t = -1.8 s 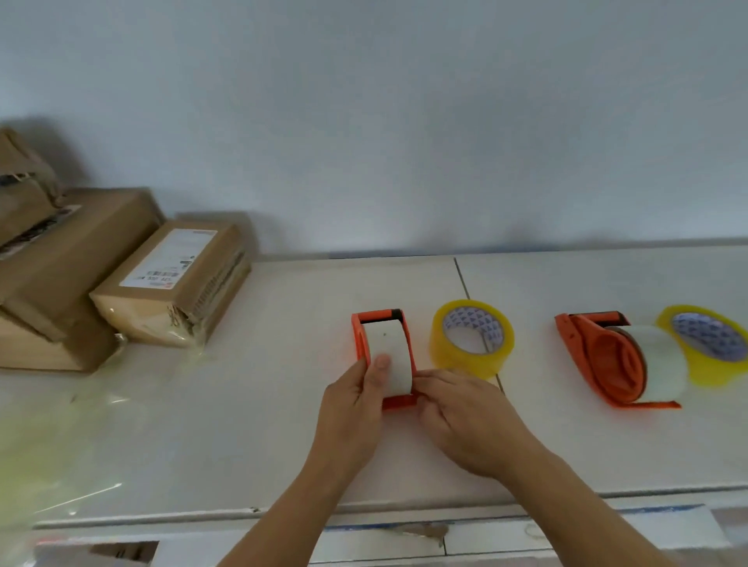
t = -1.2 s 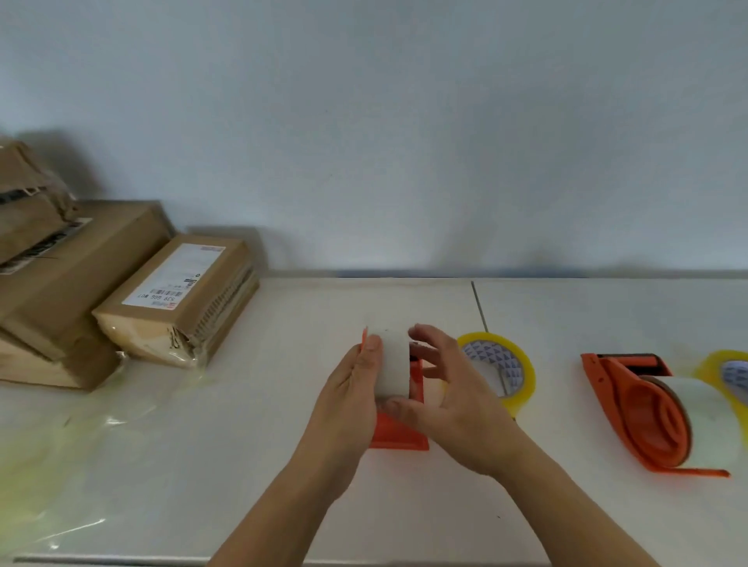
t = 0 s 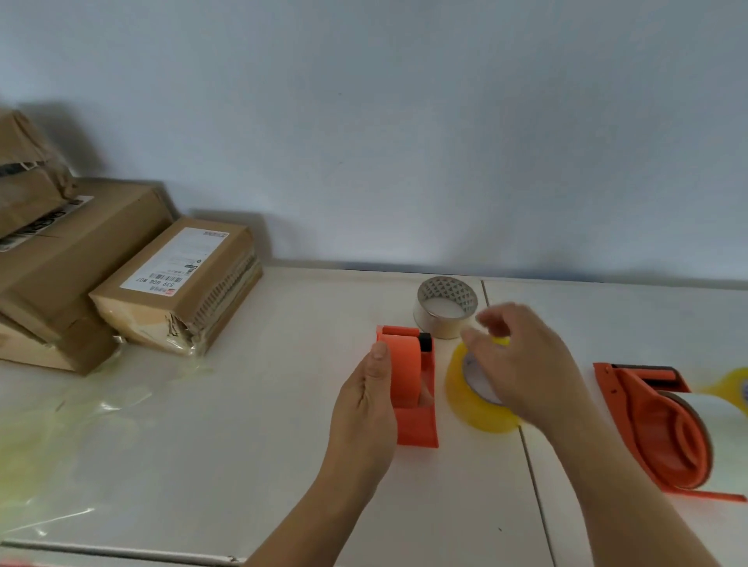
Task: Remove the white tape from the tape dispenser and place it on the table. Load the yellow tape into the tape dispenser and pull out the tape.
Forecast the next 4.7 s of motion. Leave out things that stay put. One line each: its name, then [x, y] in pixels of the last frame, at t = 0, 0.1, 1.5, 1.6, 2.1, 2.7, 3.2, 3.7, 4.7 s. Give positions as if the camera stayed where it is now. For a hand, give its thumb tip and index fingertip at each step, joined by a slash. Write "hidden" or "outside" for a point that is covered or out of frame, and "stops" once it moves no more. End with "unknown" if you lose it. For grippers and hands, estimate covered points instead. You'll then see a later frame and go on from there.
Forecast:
orange tape dispenser: [408, 387] [410, 387] [425, 404] [431, 414] [430, 416] [429, 420] [430, 426] [434, 431] [438, 422]
yellow tape roll: [484, 386] [484, 386] [422, 404] [426, 413] [429, 416] [428, 420] [428, 430] [426, 437] [421, 441]
left hand: [376, 344]/[420, 382] [379, 343]/[420, 384] [377, 370]/[429, 375] [380, 375]/[426, 377] [396, 388]/[412, 367] [396, 392]/[420, 373] [438, 407]/[444, 409] [442, 396]/[447, 407] [431, 409]/[432, 412]
right hand: [464, 328]/[472, 322] [462, 390]/[465, 373] [435, 397]/[450, 371] [431, 405]/[442, 357] [437, 400]/[420, 376] [431, 358]/[427, 373] [436, 360]/[423, 372] [424, 376]/[409, 374] [451, 344]/[462, 360]

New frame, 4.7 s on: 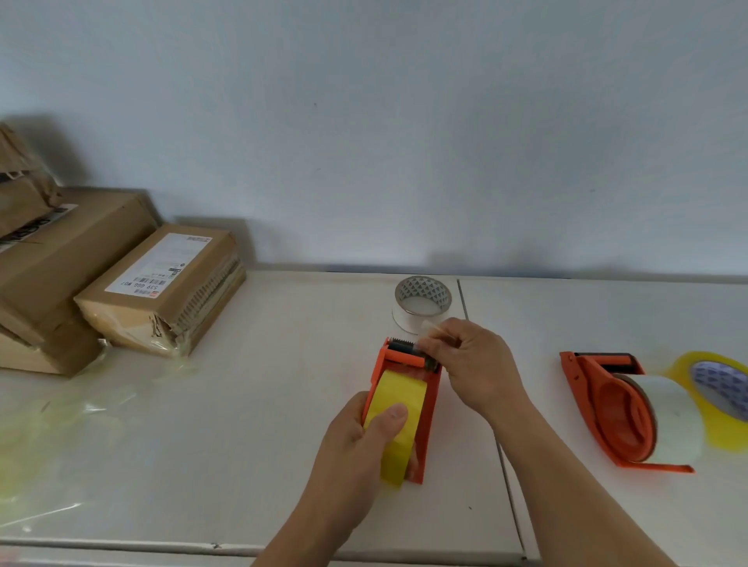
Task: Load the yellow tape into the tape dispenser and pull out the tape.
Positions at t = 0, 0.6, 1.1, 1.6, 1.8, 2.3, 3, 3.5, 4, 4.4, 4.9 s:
orange tape dispenser: [408, 407] [409, 412] [410, 423] [407, 421] [403, 422] [402, 386] [417, 374] [414, 365] [403, 348] [402, 336] [371, 341]
yellow tape roll: [395, 427] [391, 427] [385, 446] [380, 448] [374, 448] [365, 425] [370, 407] [370, 397] [364, 381] [379, 376] [386, 375]
left hand: [401, 395]/[403, 399] [403, 422]/[402, 452] [405, 417]/[415, 433] [404, 423]/[411, 433] [401, 411]/[402, 433] [376, 398]/[380, 419] [349, 351]/[366, 385] [337, 345]/[357, 380] [334, 336]/[353, 367] [334, 343]/[369, 374] [275, 367]/[281, 361]
right hand: [423, 336]/[434, 351] [425, 314]/[429, 333] [437, 306]/[440, 317] [440, 316]/[448, 325] [443, 317]/[449, 326] [415, 356]/[403, 354] [445, 328]/[415, 321] [452, 321]/[413, 319] [451, 338]/[415, 319] [426, 356]/[402, 335] [392, 346]/[379, 290]

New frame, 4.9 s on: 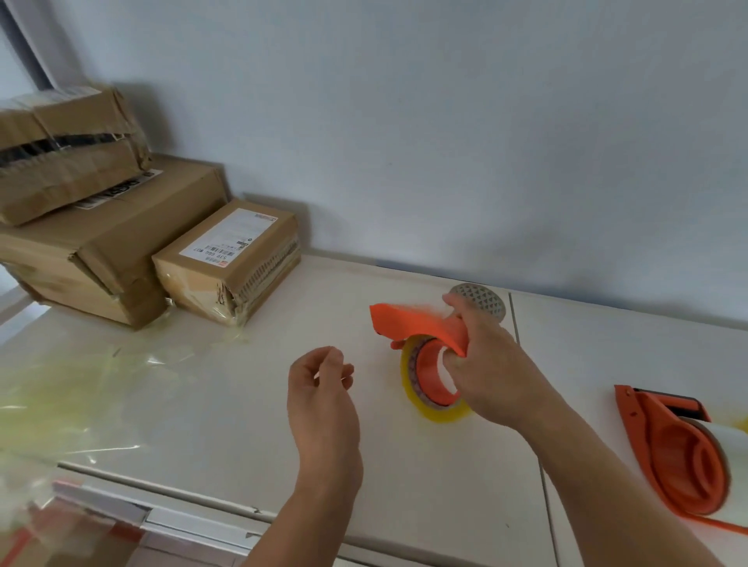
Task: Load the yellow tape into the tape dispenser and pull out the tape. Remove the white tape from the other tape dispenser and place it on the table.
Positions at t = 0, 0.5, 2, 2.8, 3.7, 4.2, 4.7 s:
orange tape dispenser: [428, 340] [389, 355] [410, 395] [471, 410] [493, 421] stops
yellow tape roll: [438, 376] [423, 386] [465, 424] [491, 452] [512, 453] stops
orange tape dispenser: [678, 454] [678, 454] [678, 454] [678, 454] outside outside outside
white tape roll: [728, 475] [728, 475] [728, 475] [728, 475] outside outside outside
left hand: [330, 351]/[336, 346] [327, 351]/[336, 347] [343, 378]/[340, 378] [434, 354]/[431, 355] outside outside [734, 412]/outside
right hand: [447, 348]/[439, 291] [360, 358]/[385, 306] [394, 413]/[411, 374] [498, 369]/[473, 355] outside/[718, 406] outside/[729, 409] outside

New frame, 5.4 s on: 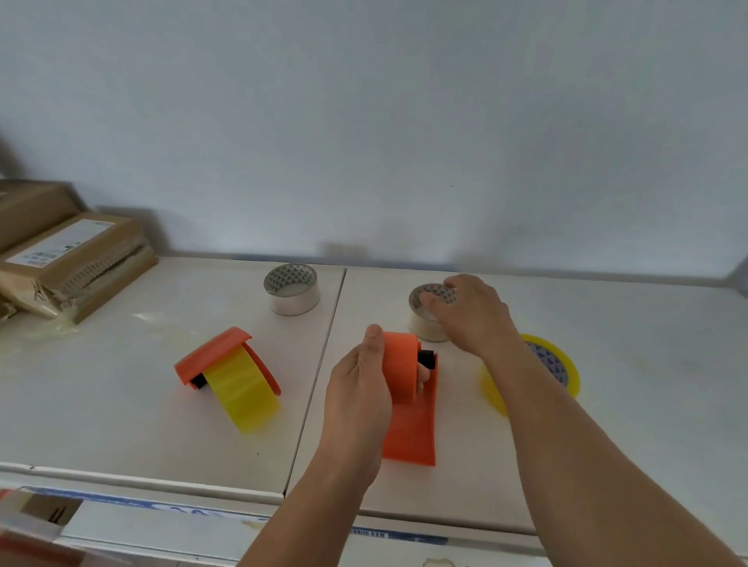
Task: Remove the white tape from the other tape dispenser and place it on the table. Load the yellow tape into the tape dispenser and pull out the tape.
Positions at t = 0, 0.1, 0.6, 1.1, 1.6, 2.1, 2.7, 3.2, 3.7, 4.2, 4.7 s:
orange tape dispenser: [408, 395] [408, 396] [414, 400] [410, 407] [410, 420] [414, 425] [414, 419] [420, 419] stops
yellow tape roll: [538, 373] [538, 373] [506, 372] [443, 382] [408, 393] [413, 409] [410, 410] [406, 415] stops
left hand: [369, 322]/[421, 359] [370, 323]/[421, 358] [374, 331]/[422, 370] [377, 338]/[390, 347] [373, 349]/[413, 365] [369, 380]/[402, 378] [407, 381]/[420, 389] [398, 369]/[412, 390] [394, 377]/[407, 390] [391, 380]/[406, 390] [392, 372]/[410, 391]
right hand: [425, 293]/[442, 293] [460, 306]/[474, 301] [499, 376]/[496, 362] [458, 381]/[457, 350] [397, 408]/[429, 358] [414, 365]/[401, 353] [421, 348]/[410, 356] [412, 343]/[402, 358] [437, 349]/[446, 373] [440, 359]/[438, 357] [427, 345]/[436, 355]

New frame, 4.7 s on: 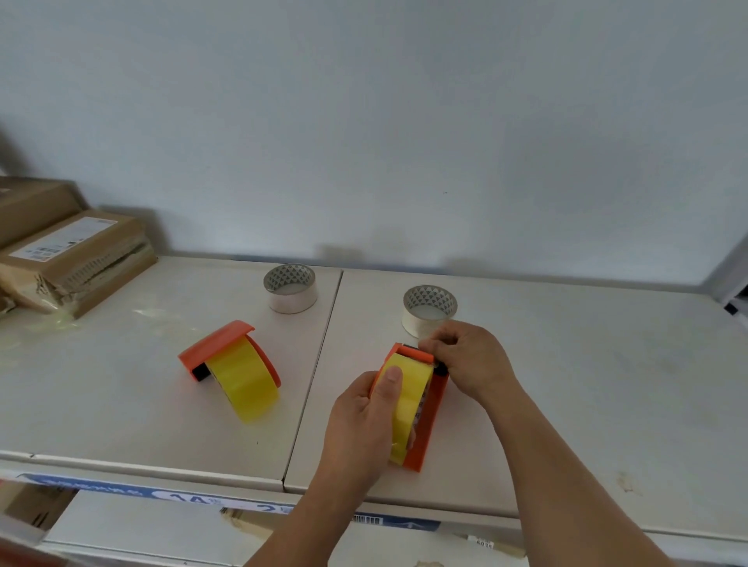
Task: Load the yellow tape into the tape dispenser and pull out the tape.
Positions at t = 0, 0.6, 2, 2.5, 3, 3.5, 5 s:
orange tape dispenser: [415, 404] [415, 404] [428, 385] [453, 382] [457, 381] [436, 361] [414, 369]
yellow tape roll: [402, 407] [397, 411] [391, 408] [410, 402] [416, 398] [393, 383] [455, 403]
left hand: [388, 361]/[405, 381] [410, 364]/[421, 396] [385, 360]/[395, 372] [385, 354]/[402, 374] [381, 353]/[408, 373] [361, 334]/[380, 360] [330, 362]/[344, 360]
right hand: [420, 341]/[429, 350] [425, 322]/[433, 331] [430, 349]/[422, 337] [479, 328]/[474, 318] [492, 327]/[498, 328] [500, 311]/[484, 326] [400, 373]/[395, 319]

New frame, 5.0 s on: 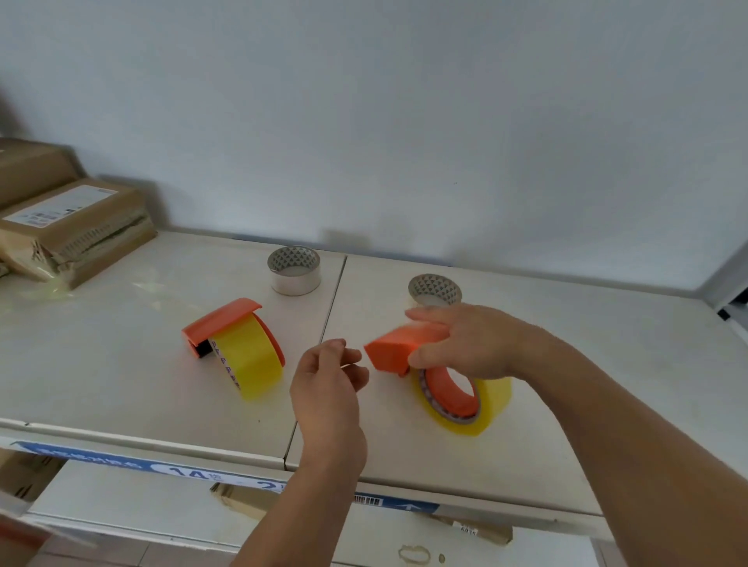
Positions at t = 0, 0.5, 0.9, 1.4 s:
orange tape dispenser: [421, 355] [410, 359] [414, 366] [422, 374]
left hand: [337, 345]/[352, 343] [355, 337]/[363, 336] [365, 338]/[364, 332] [366, 343]/[364, 333]
right hand: [408, 358]/[402, 305] [390, 366]/[397, 337] [393, 372]/[401, 345] [407, 386]/[414, 353]

